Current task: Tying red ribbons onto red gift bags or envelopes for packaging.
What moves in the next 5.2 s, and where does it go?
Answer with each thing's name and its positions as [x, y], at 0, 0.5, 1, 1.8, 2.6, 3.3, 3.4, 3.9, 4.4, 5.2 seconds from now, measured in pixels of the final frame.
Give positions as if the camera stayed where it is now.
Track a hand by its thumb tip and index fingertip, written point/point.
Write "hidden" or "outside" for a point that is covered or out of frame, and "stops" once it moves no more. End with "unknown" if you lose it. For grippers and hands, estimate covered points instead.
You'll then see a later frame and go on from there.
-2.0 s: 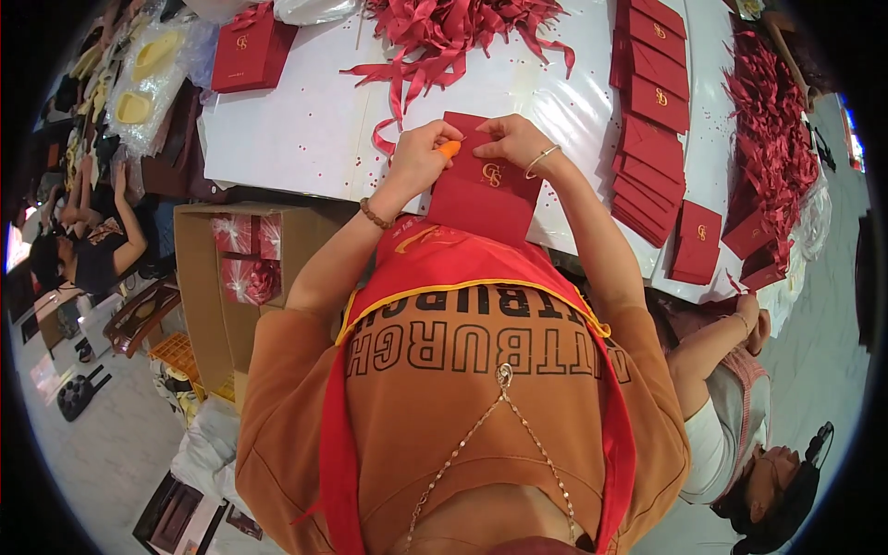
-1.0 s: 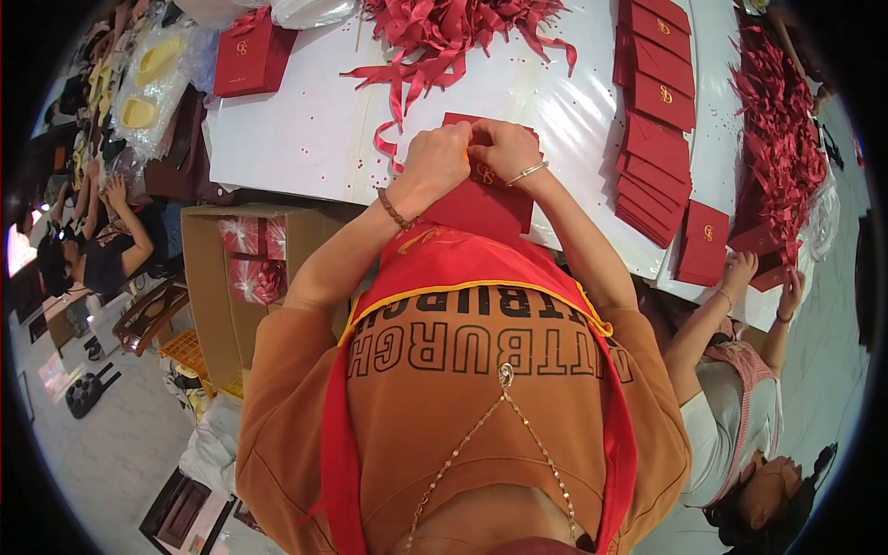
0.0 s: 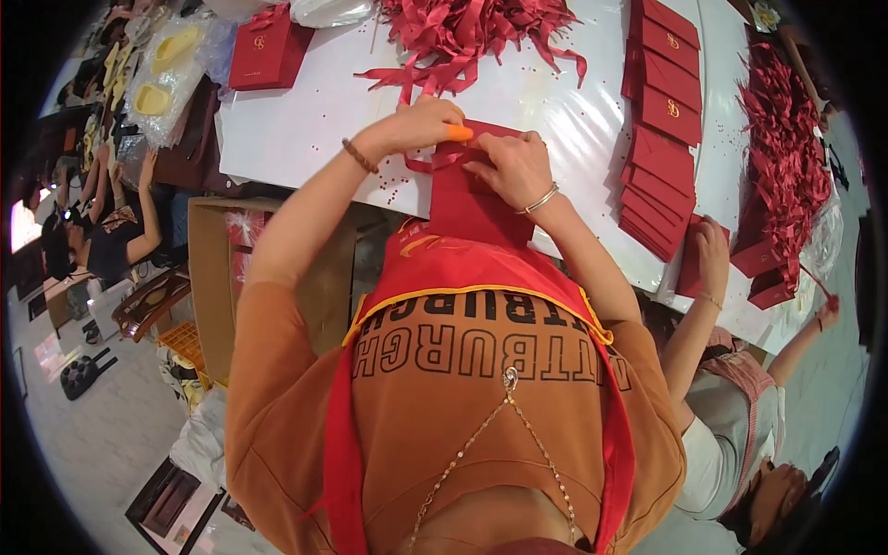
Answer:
red satin ribbon: [427, 165] [429, 171] [436, 163] [422, 172] [454, 119] [422, 161] stops
left hand: [457, 142]/[455, 140] [475, 140]/[471, 142] [469, 110]/[465, 118] [402, 131]/[408, 110] [466, 126]/[474, 113] [486, 170]/[496, 148] [484, 168]/[492, 147] [485, 164]/[486, 157] [485, 161]/[487, 158] [486, 163]/[493, 149]
right hand: [470, 167]/[481, 152] [477, 165]/[485, 152] [457, 168]/[458, 156] [464, 160]/[475, 148] [501, 171]/[509, 152] stops

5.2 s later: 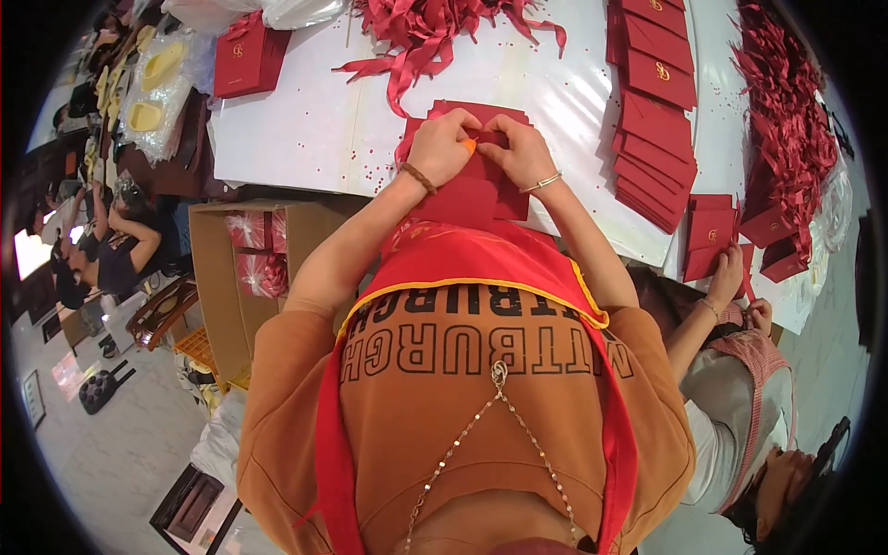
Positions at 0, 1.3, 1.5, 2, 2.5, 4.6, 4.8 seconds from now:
red gift bag with gold logo: [455, 183] [436, 187] [437, 186] [436, 185] [435, 185] [466, 170] [468, 169]
red satin ribbon: [402, 147] [436, 191] [436, 192] [427, 182] [427, 179] [469, 108] [474, 105]
red satin ribbon: [397, 87] [397, 87] [397, 87] [397, 87] [397, 87] [382, 91] [379, 97]
left hand: [468, 143]/[474, 127] [461, 135]/[452, 139] [465, 133]/[459, 134] [454, 104]/[451, 112] [452, 88]/[433, 112] [395, 133]/[397, 129] [387, 154]/[387, 147]
right hand: [482, 148]/[489, 133] [471, 154]/[468, 137] [472, 154]/[470, 138] [468, 153]/[467, 140] [470, 153]/[468, 134] [474, 157]/[479, 129] [473, 155]/[479, 120]

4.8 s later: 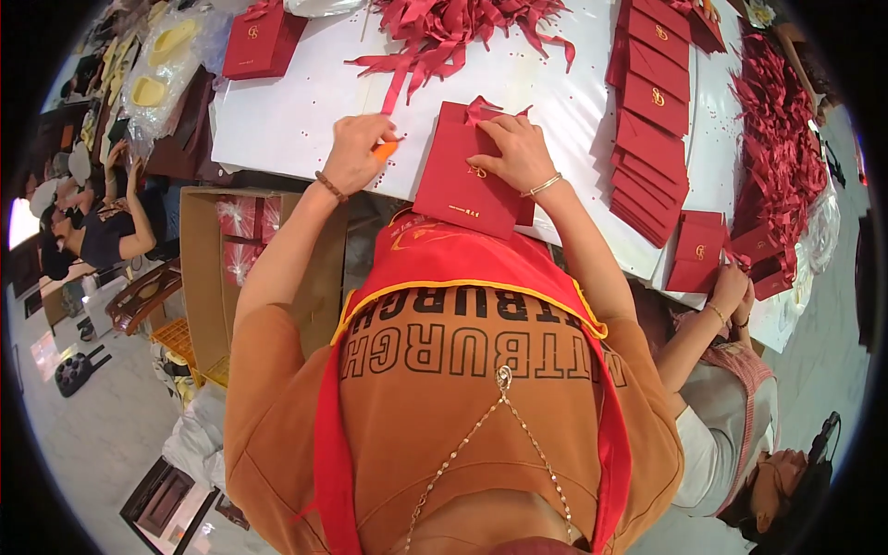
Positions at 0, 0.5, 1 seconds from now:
left hand: [392, 149]/[393, 142] [452, 138]/[455, 133] [459, 141]/[463, 136]

